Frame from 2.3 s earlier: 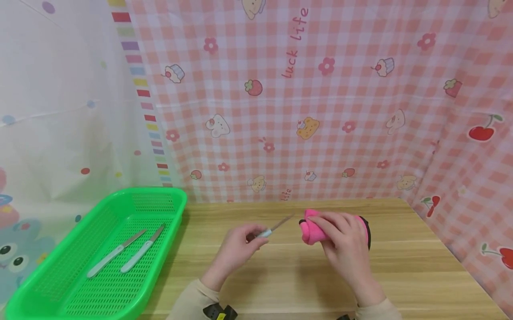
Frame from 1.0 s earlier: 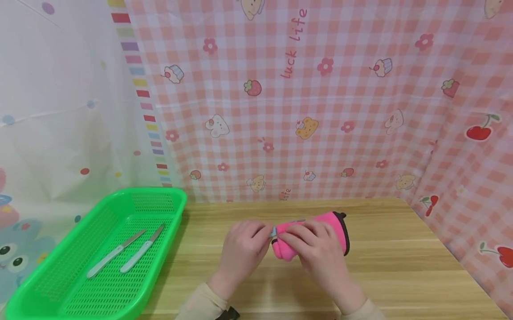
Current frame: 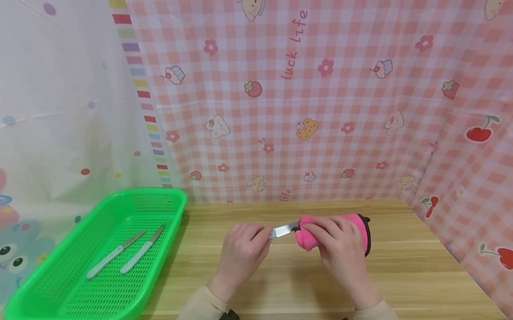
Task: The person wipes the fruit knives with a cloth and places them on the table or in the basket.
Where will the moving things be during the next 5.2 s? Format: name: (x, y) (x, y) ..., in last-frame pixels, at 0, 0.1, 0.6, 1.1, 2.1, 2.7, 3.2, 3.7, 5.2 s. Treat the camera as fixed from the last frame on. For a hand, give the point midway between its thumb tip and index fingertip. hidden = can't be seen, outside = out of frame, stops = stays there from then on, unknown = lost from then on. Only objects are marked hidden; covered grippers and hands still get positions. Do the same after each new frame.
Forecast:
pink cloth with black trim: (333, 234) (335, 234) (328, 235) (313, 239) (324, 236) (336, 236) (334, 235) (315, 238) (325, 236)
right hand: (307, 227) (309, 226) (303, 230) (289, 237) (300, 232) (310, 227) (309, 228) (291, 235) (300, 231)

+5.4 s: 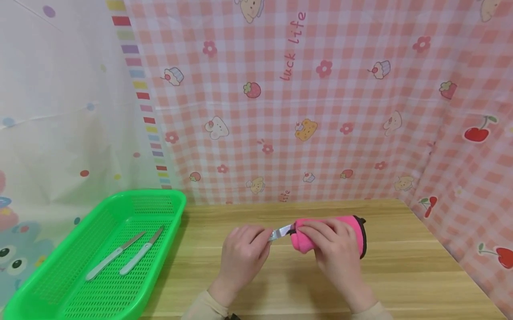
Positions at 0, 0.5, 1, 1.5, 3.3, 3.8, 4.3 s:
fruit knife with pale blue handle: (275, 235) (267, 229) (244, 213) (189, 196) hidden (130, 248) (130, 248)
pink cloth with black trim: (328, 236) (340, 237) (345, 241) (362, 245) (359, 245) (358, 243) hidden
left hand: (269, 230) (262, 225) (239, 213) (191, 197) unknown
right hand: (304, 230) (316, 227) (320, 232) (334, 235) stops

